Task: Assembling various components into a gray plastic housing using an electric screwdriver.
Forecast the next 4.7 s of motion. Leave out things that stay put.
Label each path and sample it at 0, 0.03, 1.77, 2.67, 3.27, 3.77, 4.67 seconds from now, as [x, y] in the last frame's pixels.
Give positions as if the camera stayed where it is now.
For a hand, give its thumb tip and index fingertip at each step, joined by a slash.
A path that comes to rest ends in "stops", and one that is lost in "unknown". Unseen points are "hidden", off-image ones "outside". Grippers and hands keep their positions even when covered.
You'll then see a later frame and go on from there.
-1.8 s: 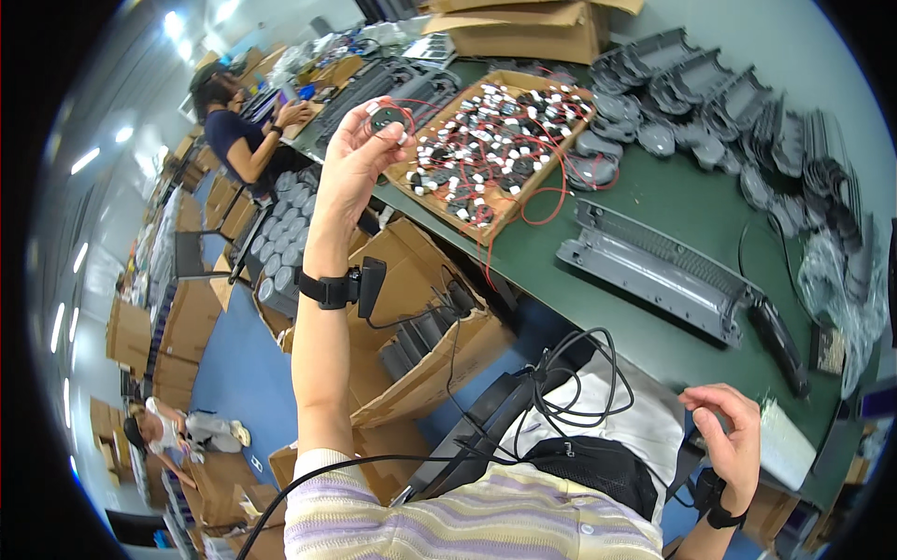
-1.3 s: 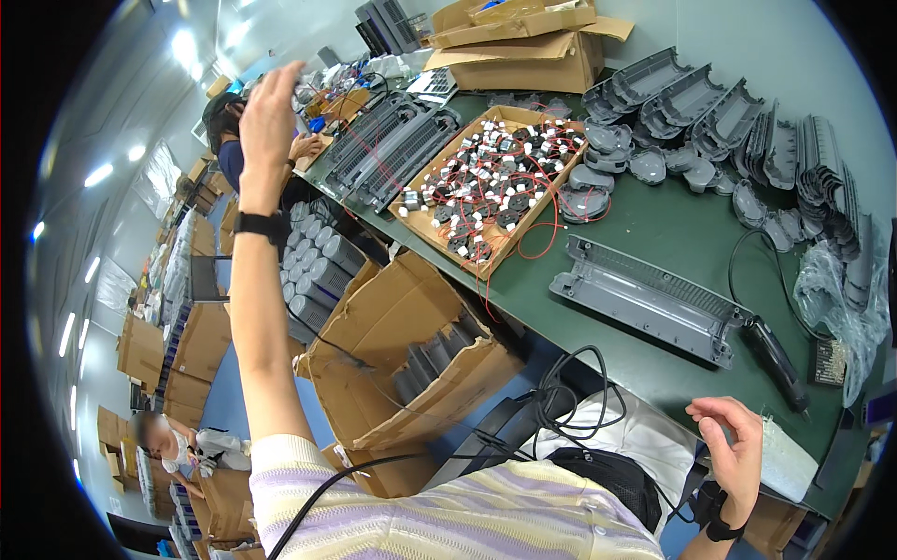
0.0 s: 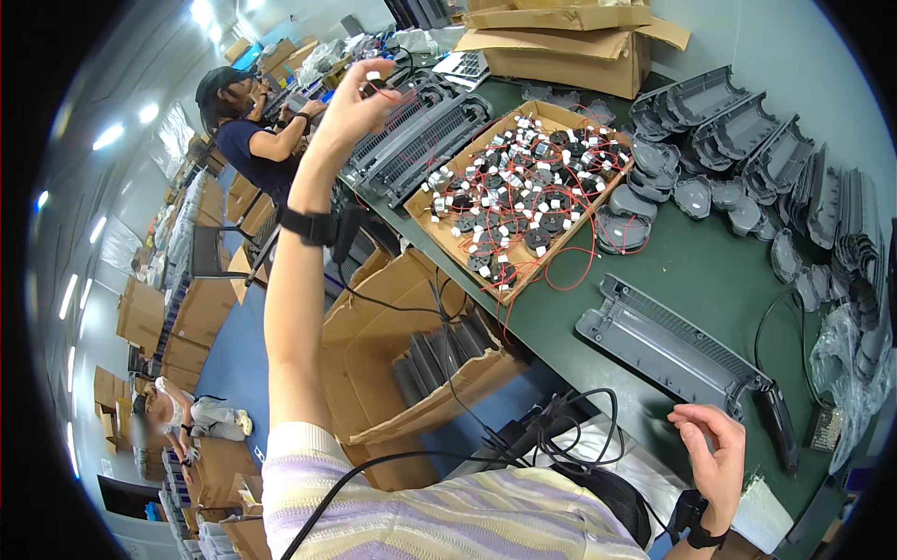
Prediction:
small motor with black mount and red wire: [373, 87] [381, 90] [395, 366] [798, 537] [743, 436] [856, 380] [729, 421]
long gray vented plastic housing: [670, 350] [670, 350] [670, 350] [670, 350] [652, 379] [635, 361] [633, 394]
left hand: [399, 89]/[393, 66] [410, 96]/[407, 70] [425, 363]/[410, 335] [713, 457]/[774, 395] [667, 414]/[731, 368] [670, 406]/[722, 355] [662, 438]/[722, 382]
right hand: [685, 425]/[681, 411] [685, 423]/[680, 410] [528, 387]/[524, 332] [813, 527]/[799, 513] [751, 435]/[759, 420] [863, 387]/[860, 351] [731, 420]/[739, 414]

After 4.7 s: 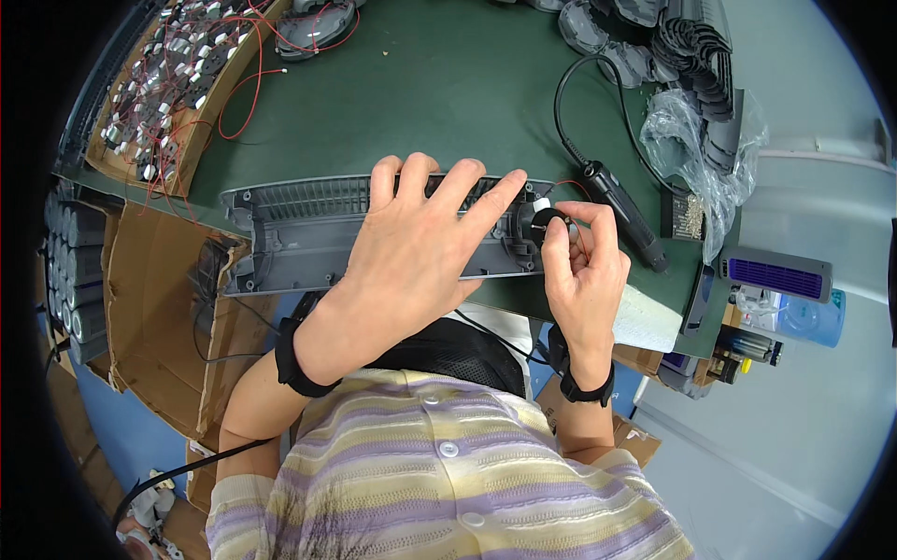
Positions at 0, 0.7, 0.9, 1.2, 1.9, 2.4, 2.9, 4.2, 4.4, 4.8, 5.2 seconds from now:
long gray vented plastic housing: [385, 232] [380, 224] [376, 217] [374, 207] [380, 216] [375, 214] [380, 216] [386, 221] stops
left hand: [463, 271]/[519, 177] [463, 273]/[519, 176] [465, 273]/[516, 179] [468, 273]/[516, 182] [461, 266]/[509, 179] [466, 255]/[511, 173] [457, 249]/[513, 175] [458, 244]/[523, 174] [456, 243]/[520, 173] [456, 249]/[516, 173] [454, 241]/[516, 171]
right hand: [553, 224]/[563, 214] [543, 222]/[555, 212] [544, 222]/[558, 214] [547, 222]/[560, 216] [548, 210]/[560, 207] [544, 250]/[555, 198] [551, 253]/[564, 200] [564, 225]/[571, 201] [550, 226]/[557, 205] [539, 222]/[552, 200] [541, 212]/[556, 197]

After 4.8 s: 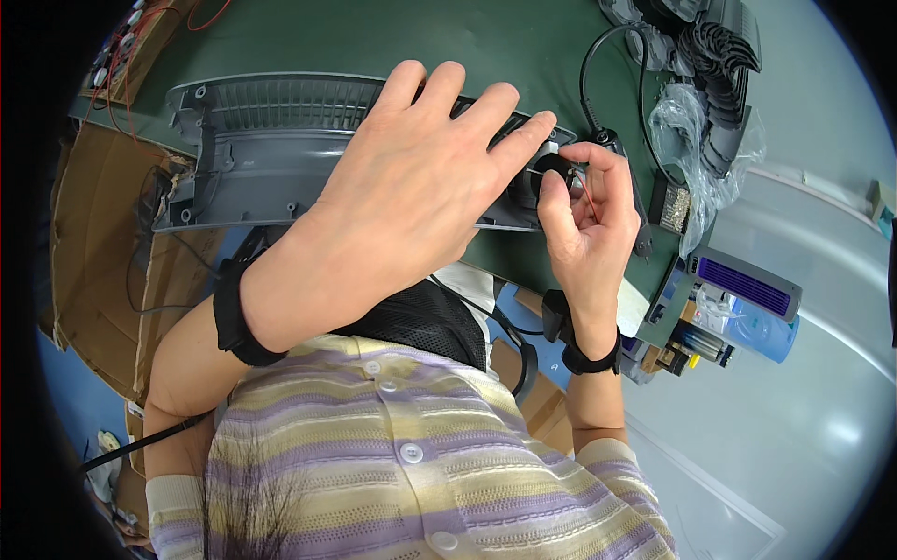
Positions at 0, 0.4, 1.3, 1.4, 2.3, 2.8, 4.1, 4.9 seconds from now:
small motor with black mount and red wire: [555, 172] [555, 164] [546, 178] [544, 179] [546, 184] [561, 180] [544, 191] [544, 191]
long gray vented plastic housing: [362, 154] [364, 155] [360, 130] [359, 131] [372, 139] [377, 166] [414, 135] [414, 135]
left hand: [442, 194]/[536, 120] [442, 184]/[535, 118] [441, 185]/[530, 125] [441, 187]/[530, 128] [444, 192]/[544, 147] [440, 204]/[545, 153] [275, 206]/[272, 183] [292, 168]/[289, 167]
right hand: [545, 179]/[565, 159] [548, 170]/[567, 157] [546, 225]/[565, 161] [546, 226]/[561, 163] [553, 198]/[574, 168] [546, 206]/[572, 182] [674, 271]/[681, 241] [635, 302]/[636, 281]

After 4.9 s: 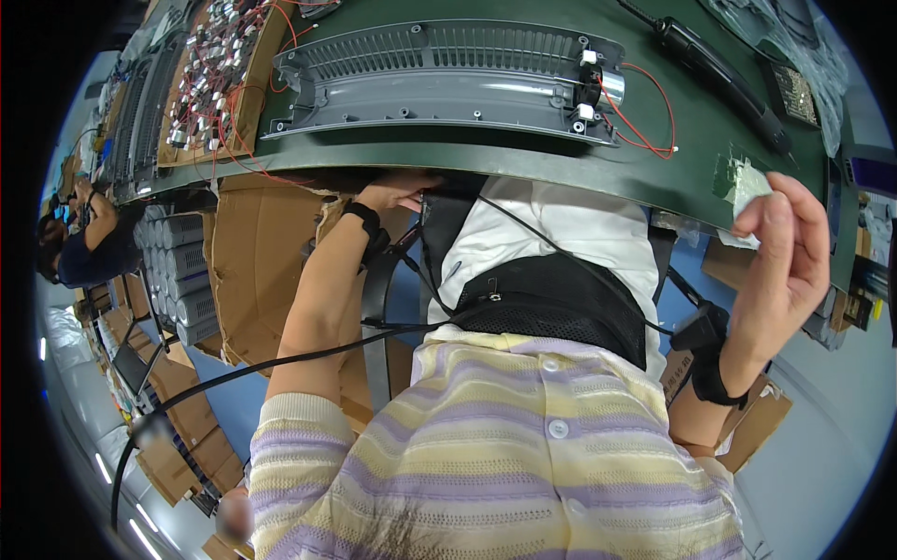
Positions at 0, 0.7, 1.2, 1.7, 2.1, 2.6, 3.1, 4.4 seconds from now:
long gray vented plastic housing: [446, 81] [446, 81] [446, 81] [446, 81] [446, 81] [446, 81] [446, 81] [447, 129]
small gray plastic bracket: hidden hidden hidden hidden hidden [735, 123] [687, 160] [612, 120]
left hand: [440, 179]/[439, 180] [548, 266]/[572, 242] [573, 282]/[622, 241] [593, 174]/[637, 152] [562, 147]/[592, 47] [592, 68]/[578, 61] [340, 25]/outside [581, 125]/[607, 73]

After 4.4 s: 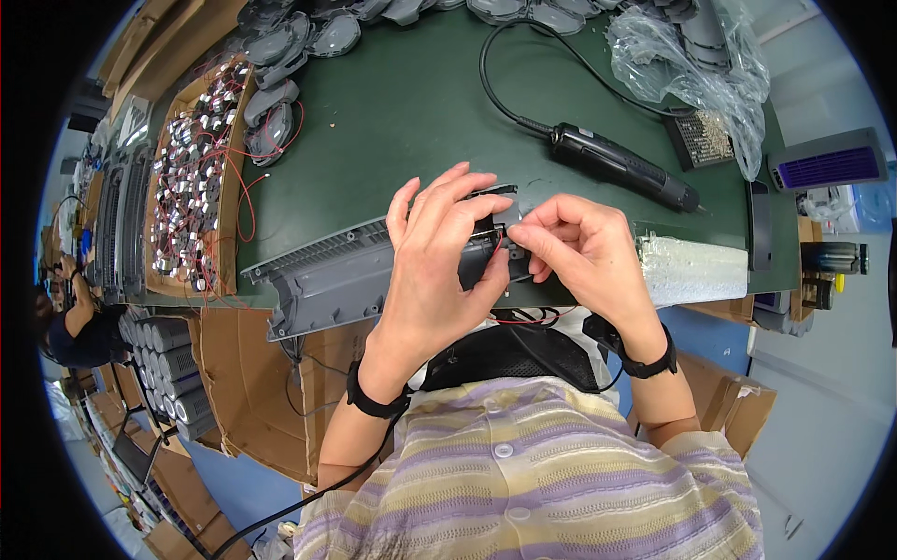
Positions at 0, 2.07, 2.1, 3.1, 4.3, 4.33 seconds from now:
long gray vented plastic housing: [388, 269] [462, 238] [468, 237] [516, 214] [508, 222] [509, 222]
small gray plastic bracket: [514, 244] [582, 223] [588, 222] [625, 208] [632, 208] [633, 208]
black corded electric screwdriver: [625, 167] [809, 151] [809, 151] [788, 135] [776, 172] [776, 172]
left hand: [491, 253]/[504, 209] [544, 260]/[576, 212] [554, 259]/[588, 212] [589, 246]/[628, 200] [600, 252]/[636, 204] [601, 253]/[636, 204]
right hand: [518, 231]/[523, 237] [857, 191]/[806, 112] [858, 192]/[815, 119] [827, 170]/[771, 113] [838, 249]/[783, 139] [838, 251]/[782, 140]

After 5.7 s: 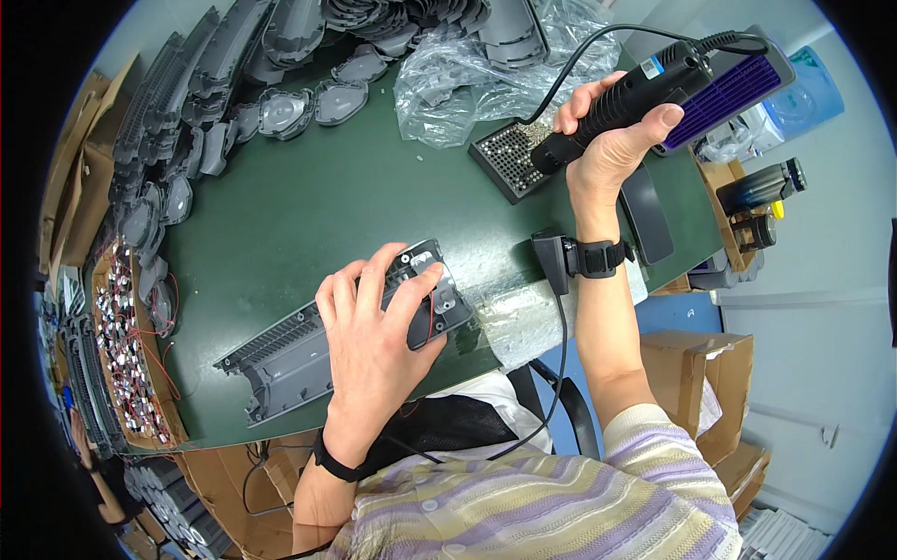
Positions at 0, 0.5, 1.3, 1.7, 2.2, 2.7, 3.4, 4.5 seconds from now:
long gray vented plastic housing: hidden [343, 338] [335, 336] [337, 337] [332, 332] [278, 380] [270, 384] [265, 373]
small gray plastic bracket: hidden [436, 280] [423, 268] [423, 270] [423, 271] [328, 308] stops
black corded electric screwdriver: [621, 106] [615, 107] [587, 201] [563, 211] [539, 216] [457, 218] [450, 225] [450, 225]
right hand: [696, 122]/[600, 85] [686, 116]/[593, 86] [743, 226]/[594, 138] [724, 231]/[547, 162] [700, 247]/[493, 178] [433, 239]/[446, 201] [348, 332]/[367, 318] outside

